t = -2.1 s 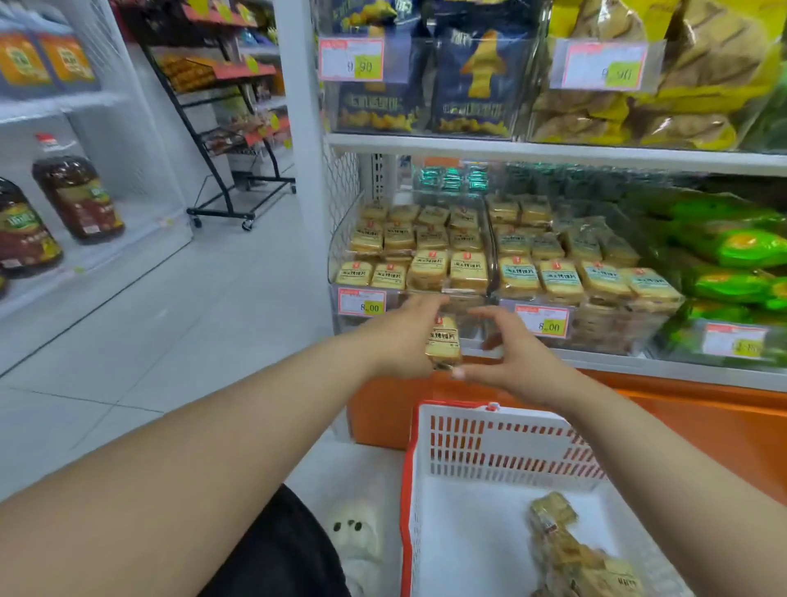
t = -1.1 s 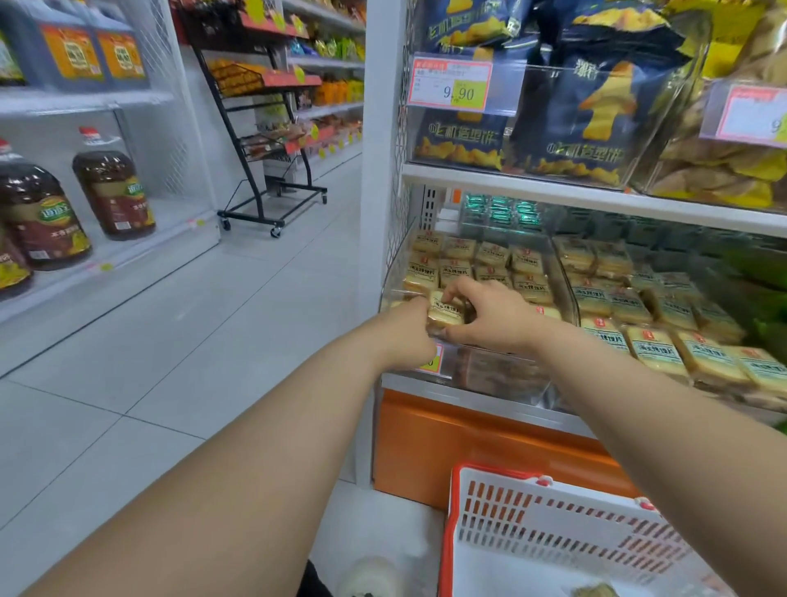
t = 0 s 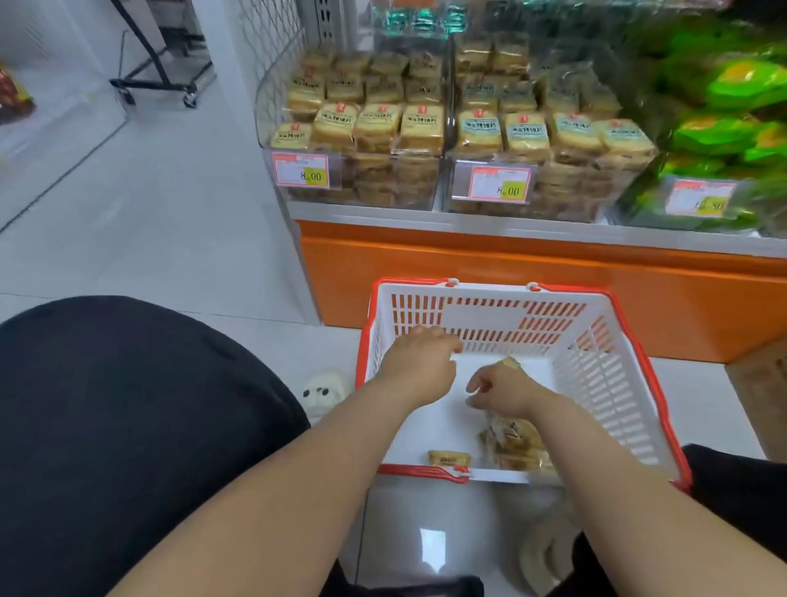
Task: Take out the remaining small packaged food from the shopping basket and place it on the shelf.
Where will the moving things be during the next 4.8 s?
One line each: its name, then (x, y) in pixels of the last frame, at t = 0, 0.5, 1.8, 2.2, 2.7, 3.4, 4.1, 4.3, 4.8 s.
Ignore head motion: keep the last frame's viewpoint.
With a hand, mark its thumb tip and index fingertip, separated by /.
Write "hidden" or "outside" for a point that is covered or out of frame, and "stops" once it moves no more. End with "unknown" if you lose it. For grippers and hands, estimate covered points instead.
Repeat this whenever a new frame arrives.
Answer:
small yellow wrapped cracker pack: (449, 459) (449, 459) (404, 469) (426, 408) (424, 325) (334, 157) (287, 114) (290, 117) (289, 121)
left hand: (450, 356)/(459, 339) (439, 380)/(443, 370) (413, 373)/(418, 361) (420, 354)/(418, 363) (411, 325)/(411, 287) (335, 167)/(338, 154) (262, 152)/(276, 117) (268, 156)/(278, 119) (302, 153)/(307, 125)
right hand: (465, 401)/(469, 394) (445, 443)/(434, 426) (391, 468)/(404, 461) (430, 384)/(426, 394) (448, 306)/(456, 264) (320, 205)/(332, 147) (278, 135)/(278, 103) (274, 138)/(280, 107) (324, 150)/(331, 114)

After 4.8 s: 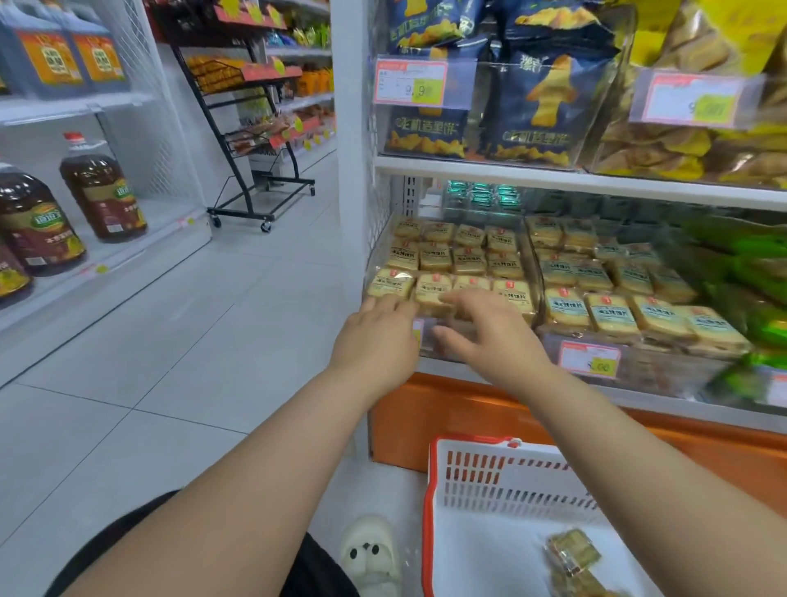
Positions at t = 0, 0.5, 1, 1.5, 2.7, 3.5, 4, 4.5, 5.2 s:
small yellow wrapped cracker pack: (573, 549) (573, 549) (561, 549) (547, 521) (507, 252) (505, 232) stops
small yellow wrapped cracker pack: hidden hidden hidden hidden hidden (571, 543) (571, 543) (571, 543) (530, 534)
left hand: (411, 325)/(414, 298) (536, 538)/(538, 518) (524, 538)/(525, 525) (549, 545)/(519, 489) (495, 314)/(481, 282) (502, 314)/(486, 286) (585, 466)/(583, 448) (555, 555)/(551, 545) (510, 539)/(514, 504)
right hand: (434, 326)/(439, 293) (596, 547)/(600, 558) (557, 558)/(574, 532) (566, 503)/(546, 501) (507, 267)/(509, 238) (513, 252)/(523, 242) (615, 452)/(612, 450) (597, 563)/(602, 555) (536, 522)/(532, 529)

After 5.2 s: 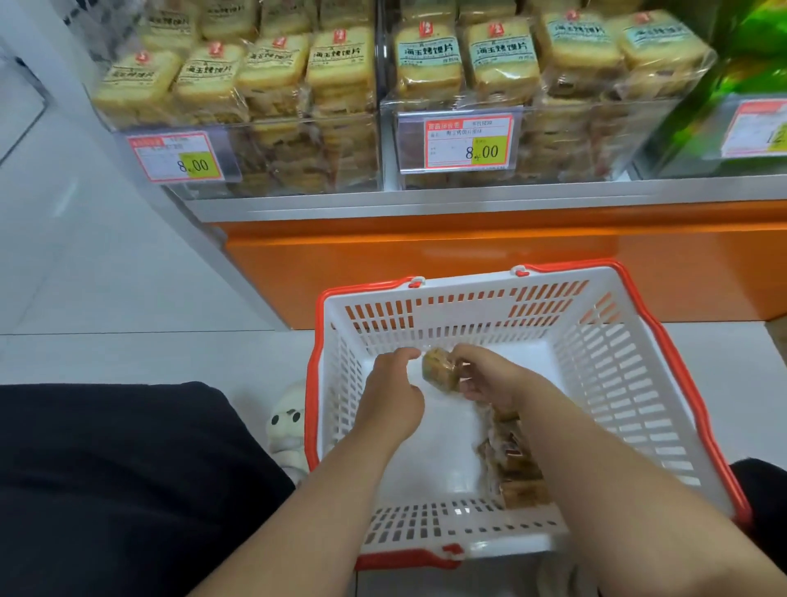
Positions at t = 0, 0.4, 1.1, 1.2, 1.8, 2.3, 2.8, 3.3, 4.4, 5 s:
small yellow wrapped cracker pack: (441, 368) (437, 364) (346, 145) (322, 57) outside outside outside stops
small yellow wrapped cracker pack: hidden hidden hidden hidden hidden hidden (476, 437) (504, 408) (410, 350) (148, 39)
left hand: (411, 381)/(418, 346) (431, 383)/(428, 366) (250, 69)/(270, 118) (215, 41)/(219, 10) (239, 97)/(207, 38) (232, 90)/(210, 38) (366, 252)/(364, 214) (456, 425)/(455, 410) (402, 331)/(404, 316) (176, 95)/(165, 26)
right hand: (447, 356)/(443, 363) (461, 315)/(436, 352) (327, 200)/(345, 113) (301, 117)/(313, 20) outside outside (394, 242)/(387, 224) (504, 413)/(537, 393) (415, 373)/(433, 319) (236, 139)/(231, 53)

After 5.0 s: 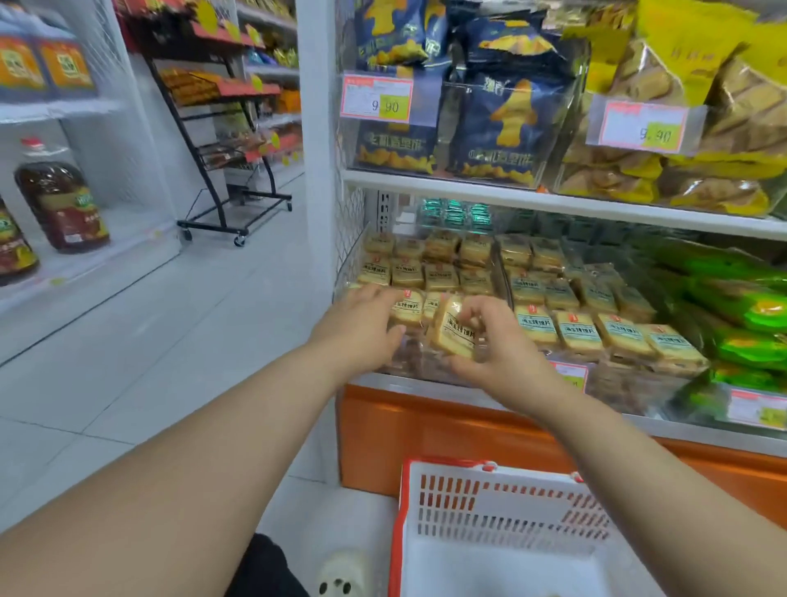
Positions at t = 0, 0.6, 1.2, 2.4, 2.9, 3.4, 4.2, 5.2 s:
small yellow wrapped cracker pack: (453, 327) (396, 239) (408, 240) stops
small yellow wrapped cracker pack: hidden hidden hidden outside (538, 586) (517, 551) (436, 294) (376, 238)
left hand: (403, 325)/(401, 289) (394, 320)/(386, 295) (397, 322)/(387, 290) outside/(513, 586) (516, 590)/(495, 550) (512, 555)/(507, 546) (381, 325)/(379, 299) (388, 316)/(373, 301)
right hand: (443, 358)/(457, 321) (390, 250)/(394, 232) (413, 248)/(410, 224) outside (536, 555)/(545, 579) (539, 504)/(545, 497) (419, 321)/(438, 277) (377, 237)/(378, 226)

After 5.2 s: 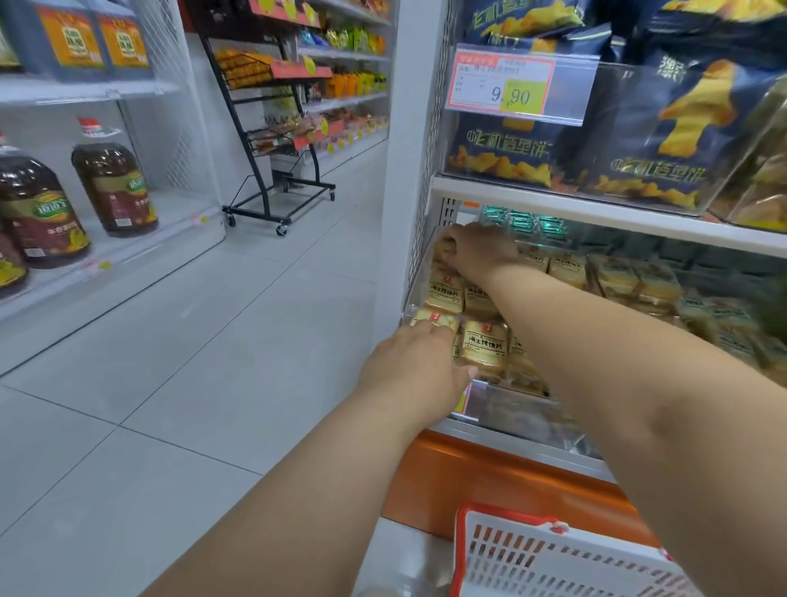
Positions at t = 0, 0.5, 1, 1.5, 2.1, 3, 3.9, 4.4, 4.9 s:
small yellow wrapped cracker pack: outside outside outside outside outside (620, 565) (578, 312) (574, 300) (565, 298)
left hand: (472, 362)/(450, 336) (530, 403)/(509, 362) outside outside outside (623, 561)/(581, 515) (534, 386)/(537, 351) (543, 391)/(538, 352) (592, 444)/(584, 413)
right hand: (448, 249)/(447, 236) (529, 349)/(521, 318) outside outside outside outside/(629, 520) (574, 329)/(582, 295) (582, 319)/(584, 283) (663, 425)/(663, 409)

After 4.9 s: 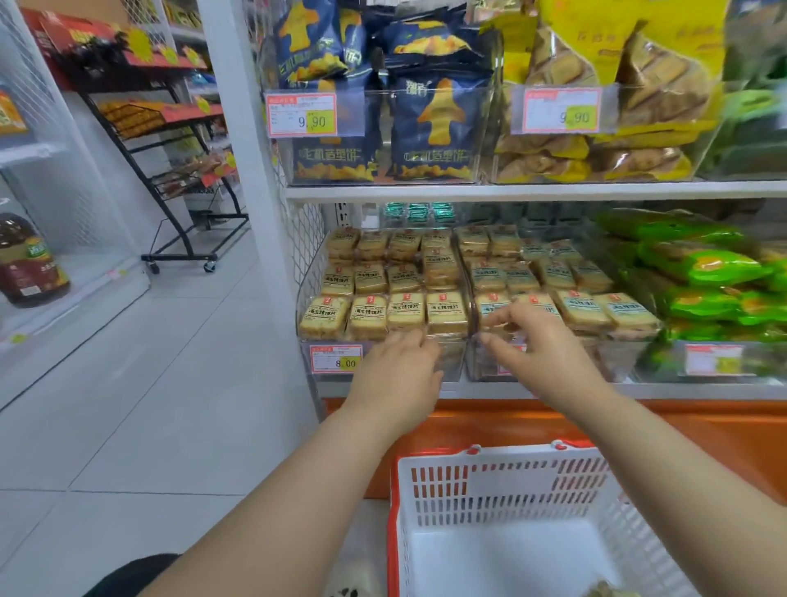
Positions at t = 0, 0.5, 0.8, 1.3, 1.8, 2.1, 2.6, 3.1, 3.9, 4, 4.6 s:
small yellow wrapped cracker pack: hidden outside outside outside (517, 541) (510, 464) (439, 342) (380, 274) (411, 261) (411, 263) (419, 274)
left hand: (442, 361)/(440, 343) (522, 568)/(520, 550) outside (508, 580)/(506, 567) (492, 526)/(482, 513) (497, 453)/(463, 411) (450, 376)/(441, 305) (392, 287)/(382, 257) (418, 282)/(408, 245) (421, 283)/(405, 251) (506, 423)/(507, 395)
right hand: (480, 333)/(479, 322) (566, 541)/(568, 528) outside (531, 592)/outside (523, 529)/(507, 533) (514, 470)/(521, 456) (474, 347)/(465, 346) (435, 283)/(424, 261) (436, 274)/(428, 256) (440, 271)/(431, 254) (538, 460)/(529, 454)

